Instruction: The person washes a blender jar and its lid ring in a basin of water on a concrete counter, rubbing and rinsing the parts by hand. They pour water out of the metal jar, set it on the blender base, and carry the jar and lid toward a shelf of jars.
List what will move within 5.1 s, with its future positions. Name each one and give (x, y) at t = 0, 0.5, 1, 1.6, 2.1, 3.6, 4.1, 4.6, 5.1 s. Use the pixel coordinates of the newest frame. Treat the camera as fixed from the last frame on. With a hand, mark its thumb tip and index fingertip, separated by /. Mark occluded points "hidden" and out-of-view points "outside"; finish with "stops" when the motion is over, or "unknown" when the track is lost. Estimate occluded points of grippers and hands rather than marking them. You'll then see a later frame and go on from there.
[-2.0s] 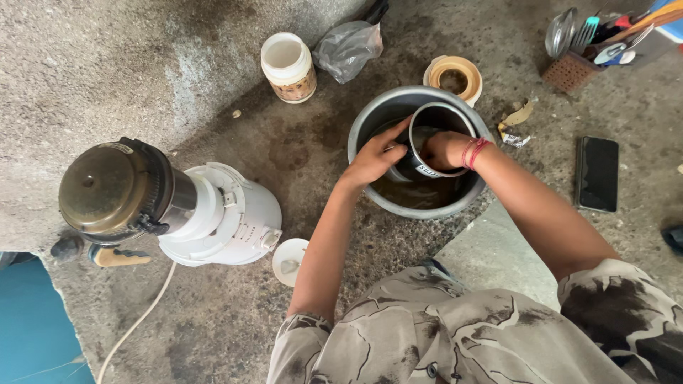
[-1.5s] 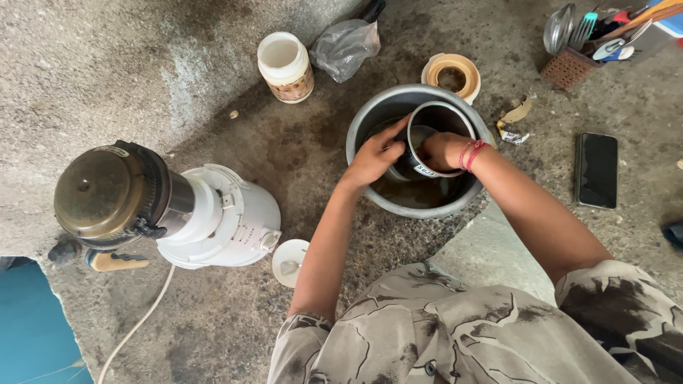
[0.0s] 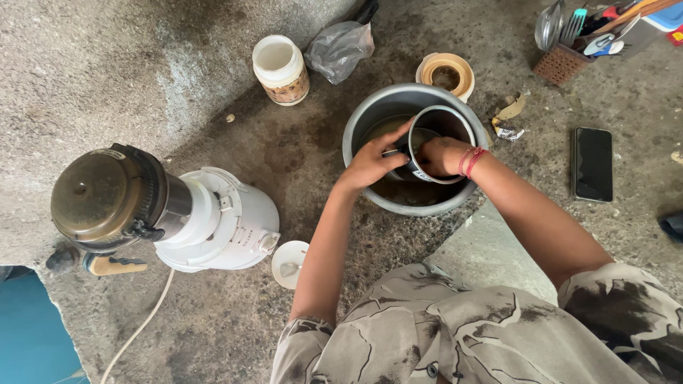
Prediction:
steel blender jar: (435, 147) (432, 149) (428, 147) (437, 121) (432, 125) (415, 91) (380, 72) (375, 74) (395, 73)
left hand: (404, 161)/(407, 126) (397, 139)/(402, 117) (389, 130)/(398, 116) (386, 118)/(393, 102) (383, 122)/(388, 107) (465, 128)/(458, 129) (375, 46)/(371, 27) (318, 77)/(302, 46) (365, 90)/(349, 45)
right hand: (422, 168)/(422, 168) (418, 133)/(427, 143) (445, 117)/(432, 110) (480, 101)/(475, 69) (474, 106)/(465, 77) (436, 131)/(429, 123) (455, 103)/(430, 81) (414, 156)/(418, 151) (441, 89)/(433, 79)

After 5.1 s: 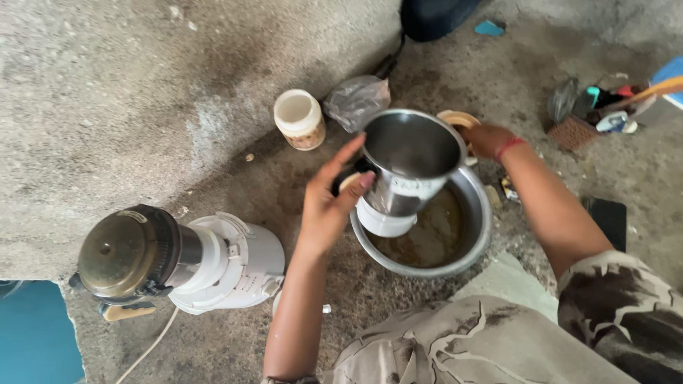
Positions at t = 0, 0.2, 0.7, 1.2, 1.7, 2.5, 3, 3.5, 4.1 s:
steel blender jar: (404, 169) (415, 181) (428, 192) (409, 167) (415, 173) (403, 193) (406, 181) (424, 180) (446, 201)
beige lid ring: (459, 130) (457, 136) (463, 117) (458, 145) (451, 128) (398, 173) (409, 120) (443, 128) (477, 156)
left hand: (373, 181)/(362, 139) (388, 203)/(385, 159) (368, 198)/(365, 160) (343, 198)/(358, 181) (374, 210)/(390, 213) (383, 214)/(409, 218) (388, 203)/(425, 217) (401, 204)/(440, 210) (398, 246)/(397, 230)
right hand: (454, 151)/(447, 140) (471, 169)/(461, 155) (472, 132)/(474, 110) (490, 166)/(487, 145) (476, 158)/(482, 139) (428, 221)/(441, 188) (411, 252)/(429, 229) (424, 246)/(420, 224) (437, 256)/(430, 238)

